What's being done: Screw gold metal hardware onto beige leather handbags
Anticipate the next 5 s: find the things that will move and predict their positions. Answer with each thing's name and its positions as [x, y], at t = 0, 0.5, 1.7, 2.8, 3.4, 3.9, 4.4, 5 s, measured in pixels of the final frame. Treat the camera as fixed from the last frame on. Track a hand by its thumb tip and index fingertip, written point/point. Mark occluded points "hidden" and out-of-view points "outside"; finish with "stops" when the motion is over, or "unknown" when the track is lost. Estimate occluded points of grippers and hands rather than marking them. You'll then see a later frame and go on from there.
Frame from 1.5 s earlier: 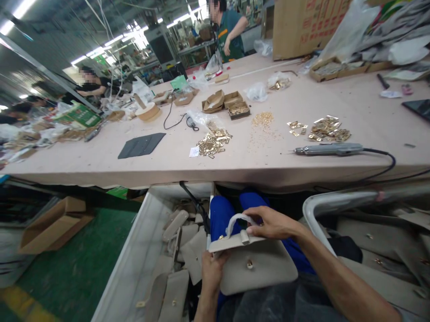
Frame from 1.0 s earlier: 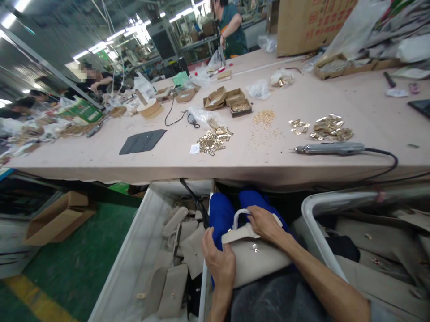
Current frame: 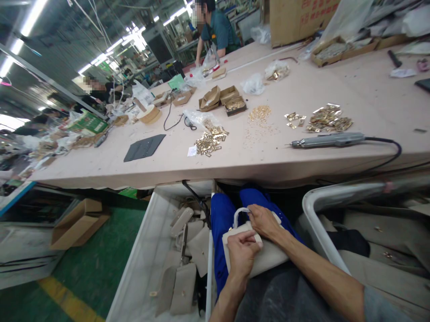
beige leather handbag: [257, 250] [256, 248] [256, 250] [257, 245] [256, 243] [254, 240] stops
left hand: [262, 245]/[257, 232] [256, 243]/[261, 239] [257, 240]/[257, 244] [256, 239]/[255, 245] [255, 238]/[254, 245] [253, 237]/[253, 245] stops
right hand: [251, 213]/[249, 214] [251, 214]/[249, 214] [251, 212]/[251, 214] [258, 203]/[259, 201] [319, 142]/[322, 138] unknown

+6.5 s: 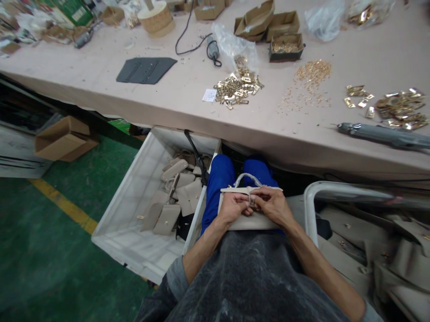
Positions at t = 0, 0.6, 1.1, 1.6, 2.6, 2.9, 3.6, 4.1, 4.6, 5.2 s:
gold clasp plate: [252, 200] [254, 206] [255, 204] [254, 204] [253, 204] [252, 205] [253, 193] stops
left hand: [253, 205]/[255, 201] [257, 205]/[255, 204] [259, 203]/[254, 204] [256, 198]/[250, 200] [257, 200]/[249, 202] [254, 198]/[248, 199] [254, 196]/[253, 197] [259, 193]/[258, 193] [259, 192]/[256, 194] [257, 190]/[254, 194]
right hand: [252, 196]/[250, 196] [252, 199]/[249, 200] [254, 205]/[254, 203] [253, 205]/[258, 198] [251, 207]/[255, 202] [252, 208]/[250, 201] [260, 194]/[253, 196] [258, 191]/[255, 189] [257, 191]/[253, 189] [253, 189]/[253, 189]

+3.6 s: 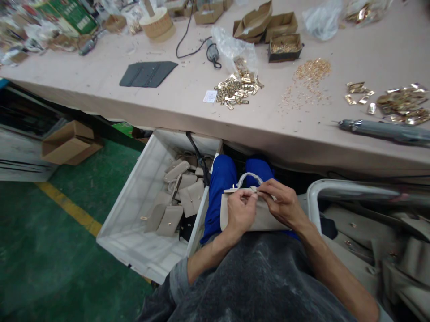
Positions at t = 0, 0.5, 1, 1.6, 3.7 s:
beige leather handbag: [257, 213] [258, 215] [258, 214] [256, 214] [245, 206]
left hand: [256, 195]/[256, 195] [262, 191]/[261, 192] [261, 191]/[259, 192] [259, 189]/[257, 192] [248, 189]/[253, 197]
right hand: [262, 193]/[256, 194] [260, 189]/[257, 188] [259, 190]/[256, 188] [255, 188]/[255, 188] [227, 108]/[232, 105]

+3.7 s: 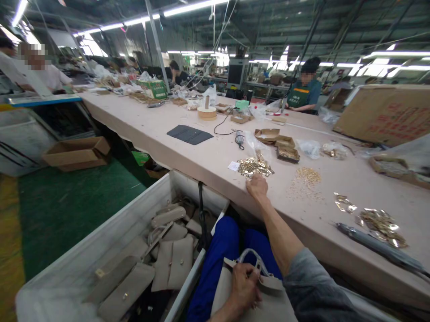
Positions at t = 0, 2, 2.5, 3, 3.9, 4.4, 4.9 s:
beige leather handbag: [254, 295] hidden hidden hidden [267, 307] [264, 310] [263, 309]
gold slotted backing plate: hidden hidden hidden hidden [274, 261] [268, 274] [268, 275]

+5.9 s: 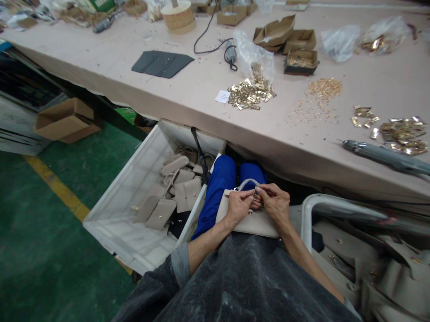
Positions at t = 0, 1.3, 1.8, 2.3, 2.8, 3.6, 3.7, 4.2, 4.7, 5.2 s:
gold slotted backing plate: [257, 195] [257, 192] [257, 193] [255, 192] [253, 195] [251, 188] [251, 189] [247, 191] [249, 187] [250, 188]
grey electric screwdriver: [388, 157] [388, 157] [388, 157] [388, 157] [388, 157] [388, 157] [388, 157] [408, 158] outside outside
left hand: [257, 196]/[259, 190] [257, 194]/[258, 190] [257, 194]/[258, 190] [259, 192]/[261, 196] [255, 191]/[255, 196] [253, 191]/[251, 197] [253, 190]/[252, 197] [249, 191]/[251, 197] [252, 189]/[250, 195] [254, 190]/[251, 195]
right hand: [258, 188]/[257, 188] [261, 190]/[258, 189] [258, 187]/[258, 187] [256, 187]/[255, 188] [250, 186]/[249, 188] [383, 147]/[391, 153] [379, 140]/[392, 150] unknown

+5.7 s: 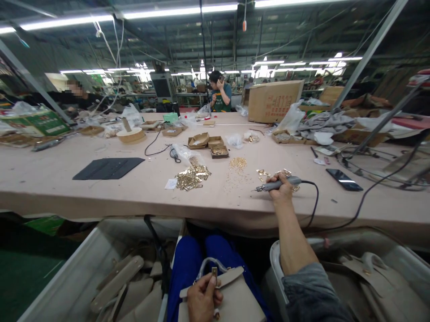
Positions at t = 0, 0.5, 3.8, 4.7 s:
beige leather handbag: [219, 301] [222, 289] hidden hidden

